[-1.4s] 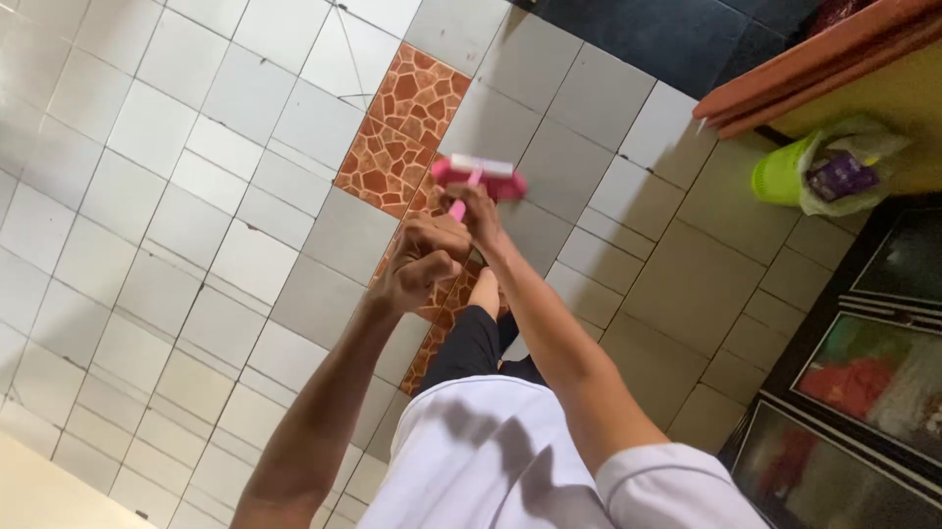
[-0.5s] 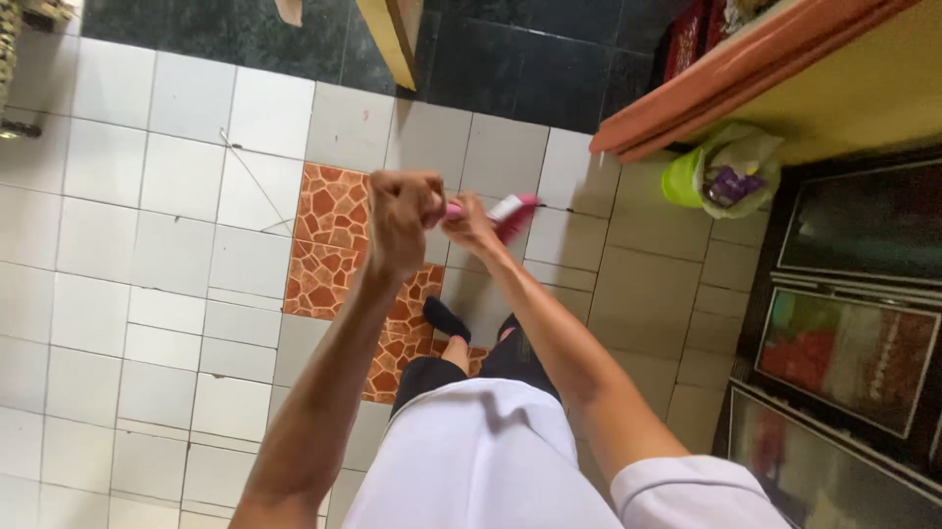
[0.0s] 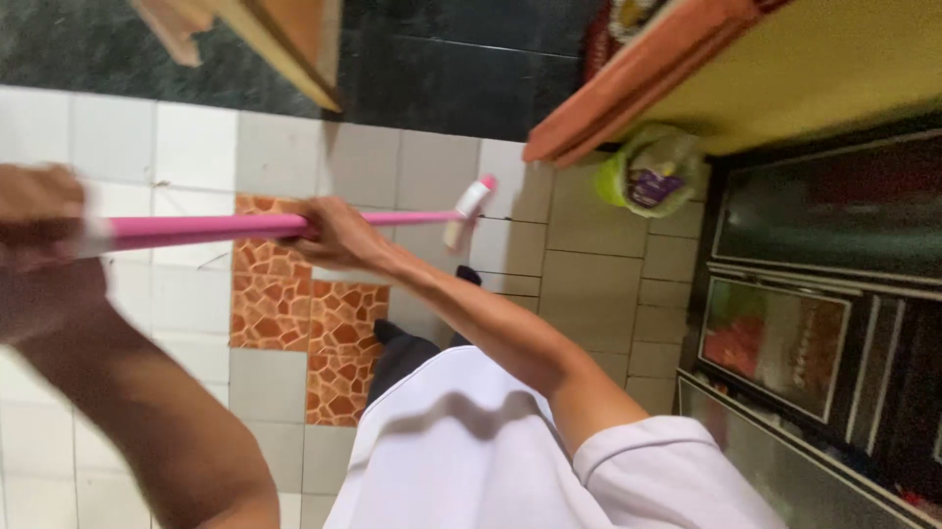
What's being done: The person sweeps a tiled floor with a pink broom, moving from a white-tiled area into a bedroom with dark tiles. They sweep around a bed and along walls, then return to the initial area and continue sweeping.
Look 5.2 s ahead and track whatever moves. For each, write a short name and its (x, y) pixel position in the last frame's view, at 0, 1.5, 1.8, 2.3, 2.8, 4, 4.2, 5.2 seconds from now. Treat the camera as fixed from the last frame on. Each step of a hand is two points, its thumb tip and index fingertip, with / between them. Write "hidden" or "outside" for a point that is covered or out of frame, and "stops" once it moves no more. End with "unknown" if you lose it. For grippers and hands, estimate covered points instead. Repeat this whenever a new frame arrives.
pink broom: (316, 225) (407, 163) (331, 111) (446, 43) outside outside outside outside
left hand: (19, 210)/(73, 245) (371, 173)/(361, 200) (291, 107)/(272, 145) outside/(350, 11) outside outside outside outside
right hand: (295, 241)/(290, 236) (398, 166)/(410, 164) (312, 156)/(315, 147) (437, 101)/(433, 95) outside outside outside outside

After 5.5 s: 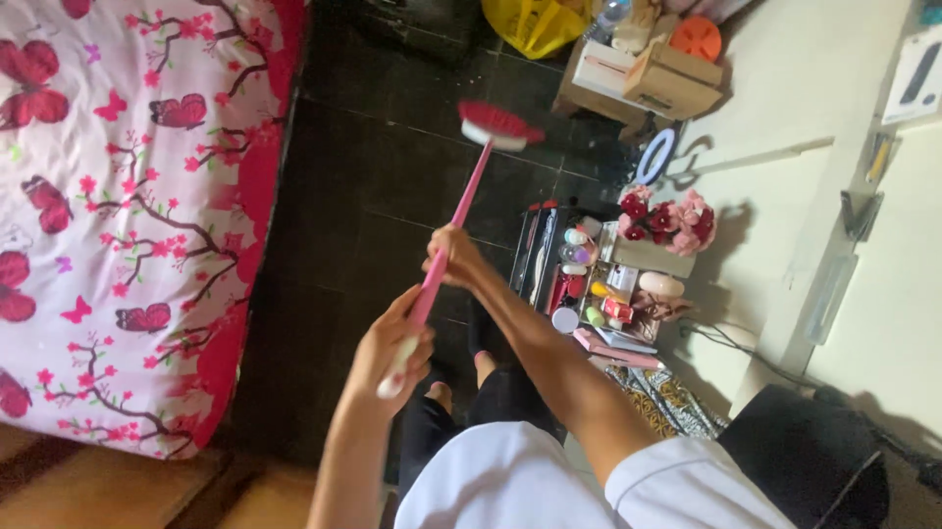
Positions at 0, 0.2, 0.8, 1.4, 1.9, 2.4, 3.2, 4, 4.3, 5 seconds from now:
pink broom: (452, 235) (411, 282) (356, 224) (323, 116) (291, 53) (212, 106) (209, 208) (243, 458) outside outside
left hand: (422, 335)/(426, 288) (363, 418)/(369, 357) (323, 330)/(344, 317) (277, 223)/(282, 240) (241, 137)/(250, 164) (16, 194)/(39, 228) (69, 389)/(119, 406) outside outside outside
right hand: (432, 254)/(440, 248) (387, 318)/(408, 322) (353, 254)/(370, 252) (334, 150)/(339, 149) (317, 103)/(327, 104) (264, 167)/(283, 167) (287, 261)/(279, 252) (320, 421)/(318, 414) outside outside

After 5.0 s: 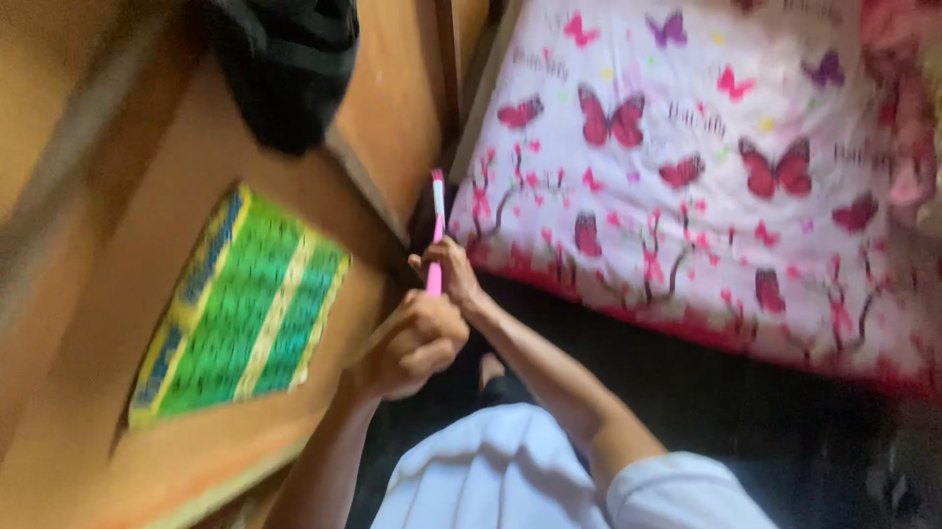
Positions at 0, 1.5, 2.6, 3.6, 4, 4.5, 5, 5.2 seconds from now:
pink broom: (437, 242) (528, 26) (509, 17) (521, 10) outside (535, 18) outside (520, 15)
left hand: (456, 344)/(429, 356) (475, 128)/(476, 125) (469, 103)/(465, 109) (461, 108)/(464, 118) (474, 53)/(473, 65) (451, 97)/(450, 113) (441, 107)/(444, 118) (438, 129)/(442, 140)
right hand: (415, 263)/(426, 267) (517, 80)/(516, 93) (507, 81)/(505, 86) (523, 73)/(521, 86) (535, 35)/(531, 45) (549, 67)/(557, 77) (553, 34)/(553, 48) (537, 55)/(543, 60)

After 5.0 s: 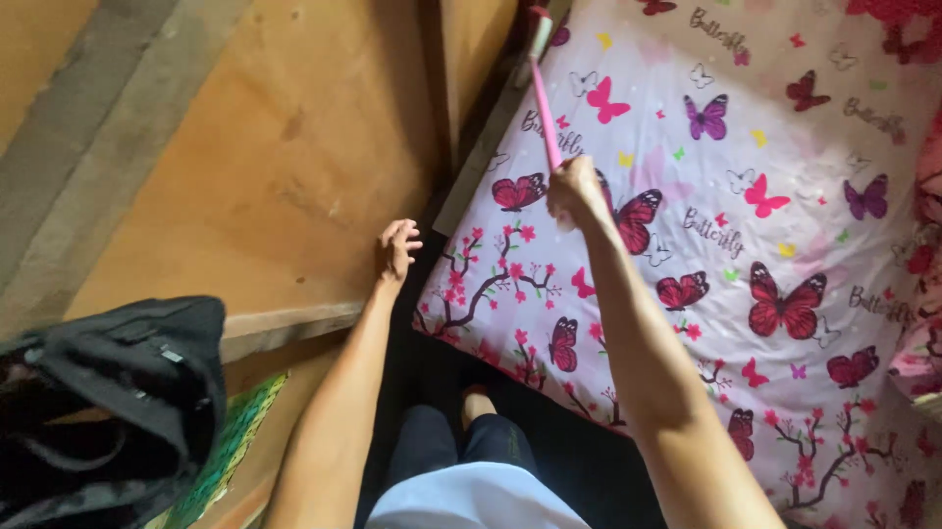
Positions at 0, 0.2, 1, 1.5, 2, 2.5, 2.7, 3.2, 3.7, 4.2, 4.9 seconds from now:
pink broom: (546, 121) (522, 129) (461, 251) (435, 305) (442, 305) (428, 388) (417, 450) (403, 412) (372, 373) (348, 341) (409, 250)
left hand: (410, 222)/(416, 223) (402, 251)/(409, 251) (363, 292)/(381, 295) (360, 321)/(373, 323) (357, 346)/(369, 354) (333, 377)/(345, 384) (321, 401)/(335, 404) (305, 432)/(321, 422) (257, 445)/(283, 422) (308, 445)/(311, 421) (371, 318)/(366, 348)
right hand: (554, 175)/(552, 184) (533, 183)/(541, 184) (513, 285)/(505, 285) (470, 355)/(476, 367) (483, 360)/(477, 372) (471, 444)/(468, 457) (470, 498)/(470, 504) (436, 454)/(431, 465) (373, 422)/(379, 397) (360, 343)/(355, 317) (402, 266)/(407, 257)

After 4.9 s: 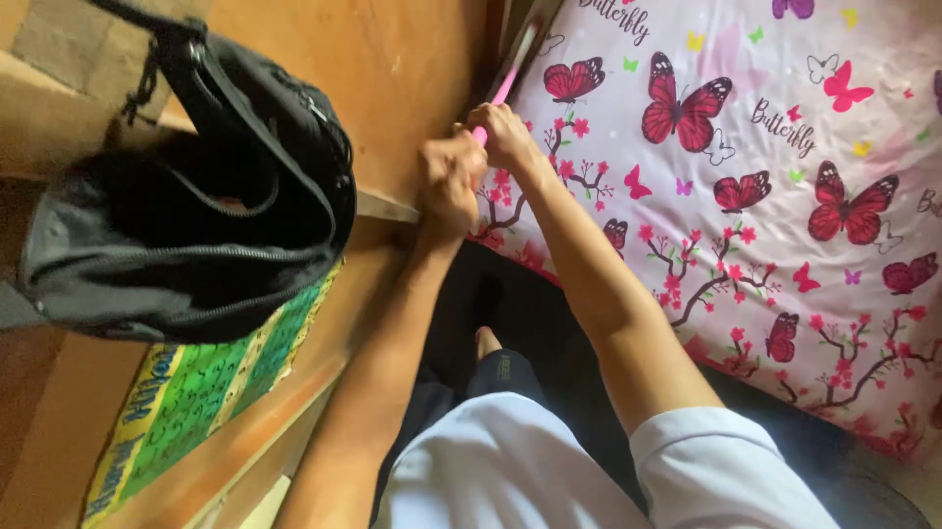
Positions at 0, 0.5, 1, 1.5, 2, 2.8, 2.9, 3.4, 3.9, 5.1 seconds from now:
pink broom: (495, 106) (483, 138) (454, 184) (430, 222) (395, 317) outside outside (389, 454) (318, 518) hidden
small clear plastic cup: hidden hidden hidden hidden (345, 424) (378, 410) (381, 408) (381, 408) hidden (335, 495)
left hand: (484, 148)/(471, 188) (445, 198)/(428, 252) (422, 258)/(407, 288) (384, 355)/(373, 366) outside outside outside outside outside outside
right hand: (469, 144)/(474, 134) (446, 177)/(451, 159) (450, 185)/(454, 190) (448, 207)/(451, 216) (366, 311)/(383, 325) (415, 419)/(407, 375) (373, 509)/(373, 439) (378, 432)/(386, 416) (331, 457)/(334, 453) outside

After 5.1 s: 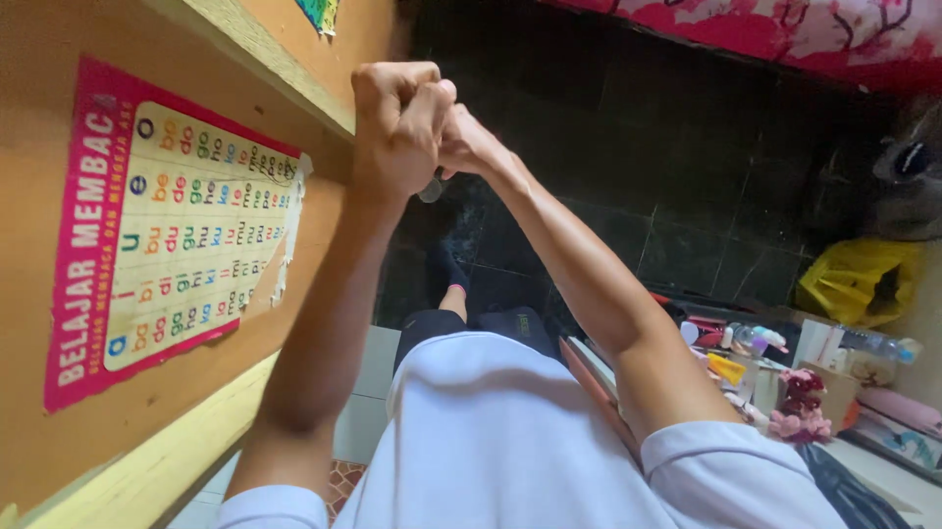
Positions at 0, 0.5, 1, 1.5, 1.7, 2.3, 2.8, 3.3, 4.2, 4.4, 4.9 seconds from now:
pink broom: hidden (484, 179) (459, 248) (449, 266) (464, 330) (519, 105) (474, 246) (431, 319) (370, 423) (355, 495) (352, 480)
small clear plastic cup: (430, 190) (413, 241) (399, 282) (388, 315) (388, 315) (388, 315) (388, 315) (388, 315) hidden hidden hidden
left hand: (442, 92)/(424, 135) (492, 237)/(478, 273) (472, 337)/(450, 372) (412, 272)/(398, 313) (401, 331)/(365, 363) (514, 160)/(490, 177) (561, 172)/(517, 181) (443, 293)/(406, 319) (343, 521)/(323, 528) outside outside
right hand: (426, 142)/(442, 134) (450, 163)/(456, 183) (413, 256)/(429, 243) (398, 265)/(413, 266) (386, 288)/(390, 299) (491, 134)/(490, 119) (476, 214)/(461, 218) (393, 291)/(386, 281) (357, 411)/(360, 403) (340, 475)/(342, 457) (341, 452)/(342, 446)

